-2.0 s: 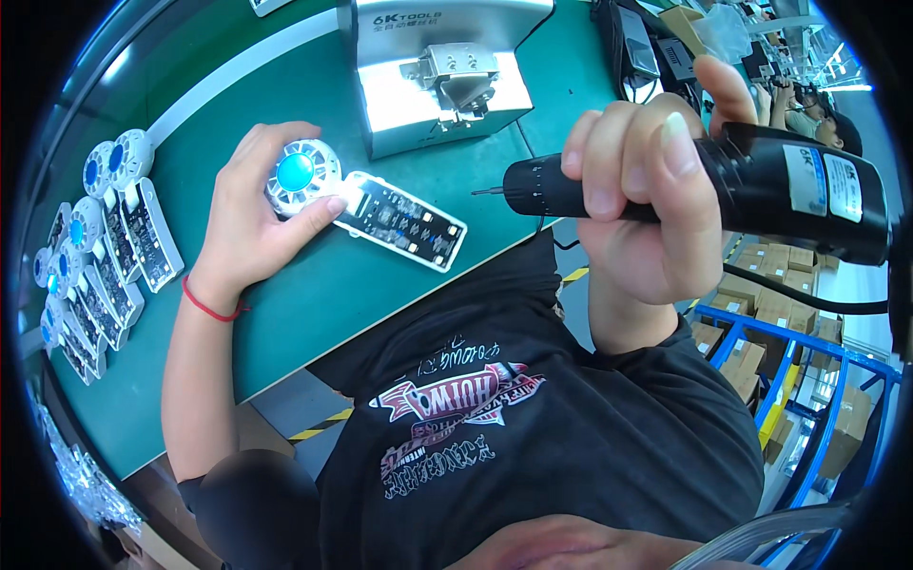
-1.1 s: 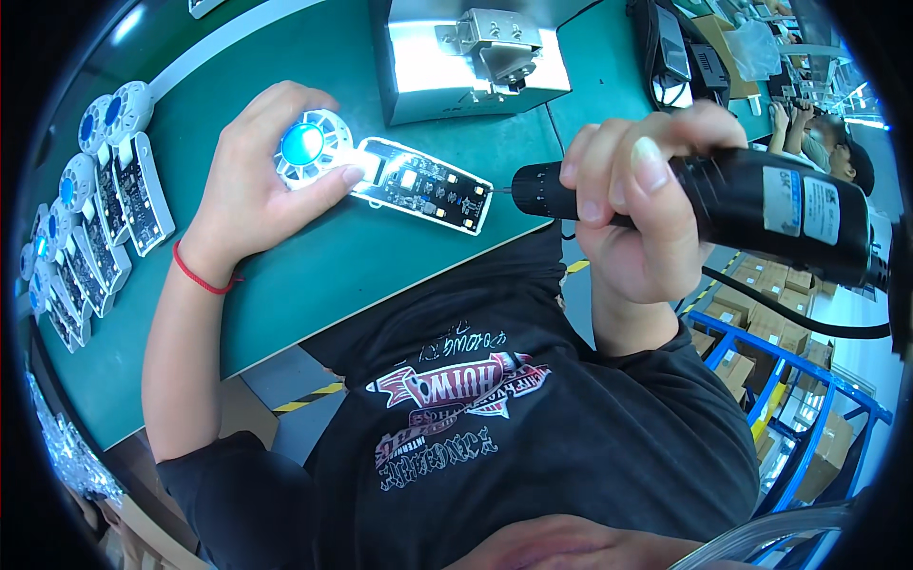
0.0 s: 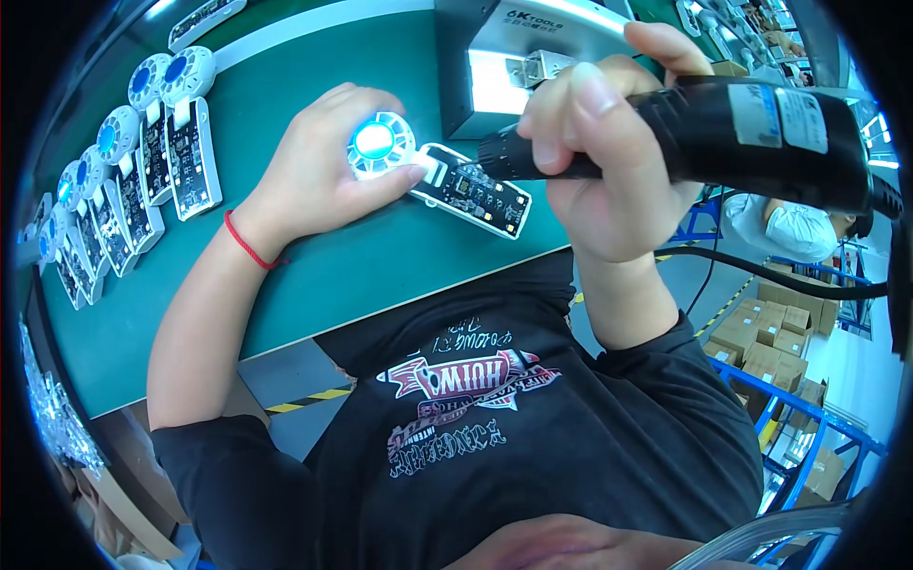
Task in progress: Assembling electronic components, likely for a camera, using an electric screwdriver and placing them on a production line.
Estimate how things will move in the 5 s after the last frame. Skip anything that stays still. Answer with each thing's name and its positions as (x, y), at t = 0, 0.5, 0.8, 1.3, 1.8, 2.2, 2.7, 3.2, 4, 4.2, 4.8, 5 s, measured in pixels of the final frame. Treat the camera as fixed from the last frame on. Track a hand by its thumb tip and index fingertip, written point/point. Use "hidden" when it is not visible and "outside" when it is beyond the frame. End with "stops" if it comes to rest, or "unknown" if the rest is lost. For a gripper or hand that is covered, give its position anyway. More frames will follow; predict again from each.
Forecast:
black electric screwdriver: (678, 140) (672, 97) (765, 156) (685, 180) (663, 174) (757, 162) (710, 218) (696, 210) (716, 213) (714, 221) (717, 232) (722, 214)
white handheld fan with exposed circuit board: (435, 174) (437, 175) (436, 176) (428, 174) (432, 168) (427, 164) (423, 158) (420, 148) hidden hidden hidden hidden
white handheld fan with exposed circuit board: hidden hidden hidden hidden hidden hidden hidden hidden outside outside outside (543, 44)
left hand: (410, 170)/(398, 120) (407, 170)/(398, 119) (399, 171)/(390, 123) (408, 168)/(395, 118) (411, 161)/(396, 109) (388, 159)/(373, 110) (384, 151)/(369, 103) (386, 148)/(368, 103) outside outside outside (383, 130)/(324, 45)
right hand: (578, 92)/(606, 0) (589, 67)/outside (720, 50)/(779, 51) (593, 139)/(633, 21) (563, 145)/(591, 30) (709, 65)/(760, 47) (648, 189)/(686, 99) (610, 195)/(648, 133) (683, 182)/(715, 161) (689, 196)/(719, 175) (677, 205)/(713, 185) (686, 187)/(717, 161)

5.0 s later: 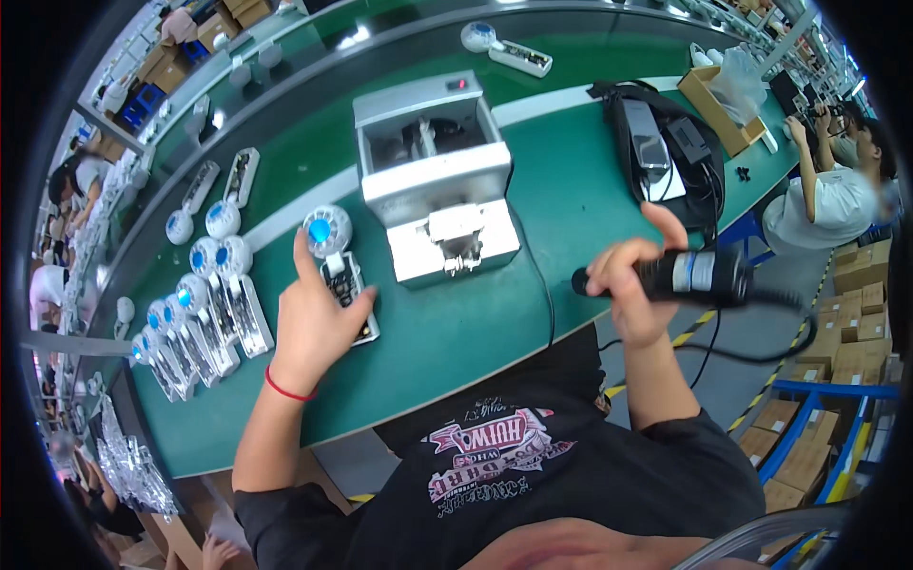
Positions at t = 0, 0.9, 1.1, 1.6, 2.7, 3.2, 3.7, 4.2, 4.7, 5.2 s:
black electric screwdriver: (663, 276) (454, 335) (445, 327) (453, 295) (406, 361) (395, 332) (558, 304) (513, 348) (491, 346) (529, 284)
white handheld fan with exposed circuit board: (341, 271) (399, 334) (399, 334) (400, 335) (398, 322) (400, 324) (382, 309) stops
left hand: (361, 289)/(306, 237) (403, 298)/(374, 256) (405, 299)/(374, 259) (409, 300)/(377, 257) (402, 289)/(368, 252) (404, 287)/(366, 251) (385, 278)/(352, 243) (382, 274)/(347, 238) stops
right hand: (614, 265)/(642, 220) (399, 301)/(391, 200) (400, 308)/(381, 222) (397, 307)/(377, 240) (391, 338)/(353, 264) (359, 321)/(322, 254) (491, 246)/(521, 133) (467, 329)/(454, 246) (449, 332)/(429, 254) (465, 225)/(493, 153)

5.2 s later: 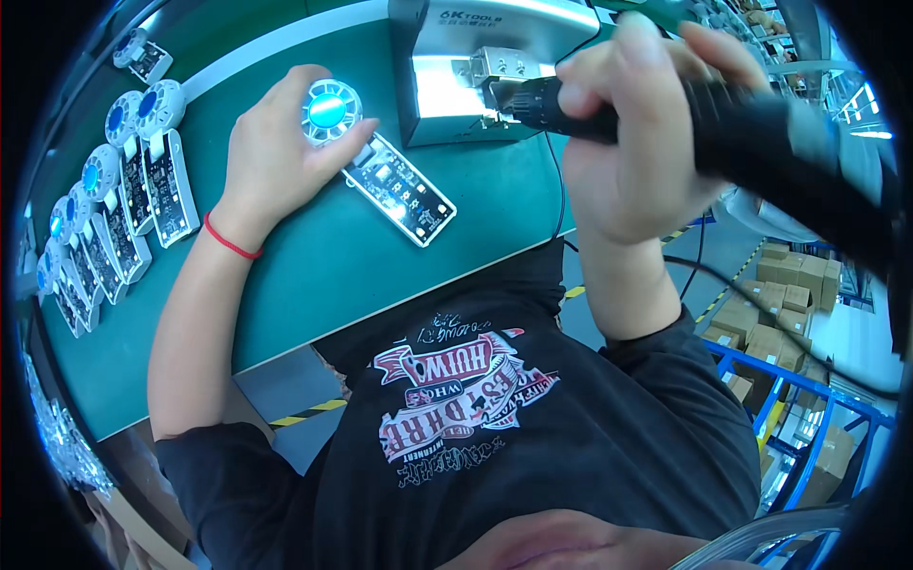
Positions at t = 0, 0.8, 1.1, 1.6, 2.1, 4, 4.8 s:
black electric screwdriver: (699, 125) (597, 225) (598, 224) (645, 187) (635, 186) (571, 102) (716, 111)
white handheld fan with exposed circuit board: (375, 162) (386, 160) (388, 148) outside (195, 31) hidden hidden
white handheld fan with exposed circuit board: hidden hidden hidden (67, 139) hidden (399, 170) (400, 183)
left hand: (367, 121)/(332, 77) (380, 119)/(342, 69) (374, 107)/(333, 67) outside/(201, 13) unknown
right hand: (651, 44)/(711, 8) (507, 209)/(531, 89) (476, 213)/(482, 126) (659, 165)/(653, 143) (645, 169)/(636, 146) (480, 66)/outside (665, 55)/outside

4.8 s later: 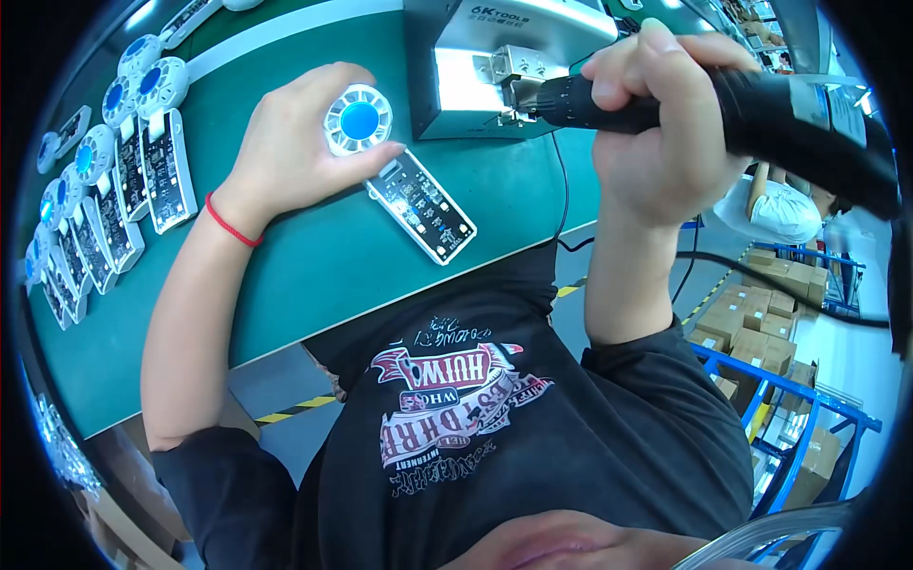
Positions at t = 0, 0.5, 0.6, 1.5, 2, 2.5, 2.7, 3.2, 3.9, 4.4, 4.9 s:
black electric screwdriver: (713, 111) (594, 137) (575, 129) (727, 135) (650, 191) (648, 167) (764, 150) (672, 201) (610, 207) (657, 186) (624, 190)
white handheld fan with exposed circuit board: (398, 175) (398, 176) (397, 177) (393, 173) (383, 168) (387, 165) (381, 168) (376, 154) (367, 155) (269, 41) hidden
left hand: (389, 148)/(370, 92) (396, 143)/(369, 92) (396, 143)/(369, 91) (381, 140)/(358, 89) (375, 133)/(348, 79) (370, 131)/(351, 75) (367, 141)/(347, 89) (364, 123)/(338, 71) (367, 115)/(336, 68) (245, 4)/(211, 4) outside
right hand: (668, 58)/outside (506, 103)/outside (479, 105)/outside (709, 114)/(752, 56) (581, 169)/(604, 83) (575, 151)/(597, 97) (689, 76)/(729, 43) (607, 167)/(639, 65) (486, 201)/(507, 143) (666, 162)/(667, 141) (631, 176)/(624, 139)

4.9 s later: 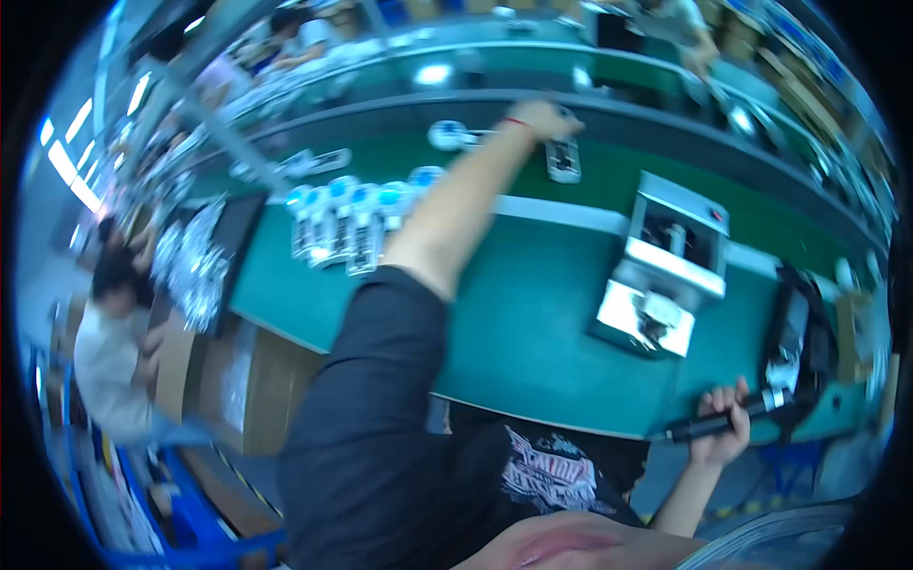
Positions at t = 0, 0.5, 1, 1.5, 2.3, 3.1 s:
black electric screwdriver: (720, 419) (714, 415) (727, 355) (639, 368) (702, 372) (711, 361)
white handheld fan with exposed circuit board: (562, 147) (526, 244) (557, 341) (568, 358) (554, 357) (559, 348)
left hand: (556, 121)/(531, 124) (540, 210)/(539, 187) (554, 318)/(552, 270) (562, 339)/(558, 292) (553, 331)/(553, 291) (555, 323)/(552, 282)
right hand: (730, 407)/(737, 374) (736, 399)/(735, 365) (704, 303)/(740, 273) (606, 337)/(638, 291) (668, 324)/(692, 284) (689, 323)/(716, 282)

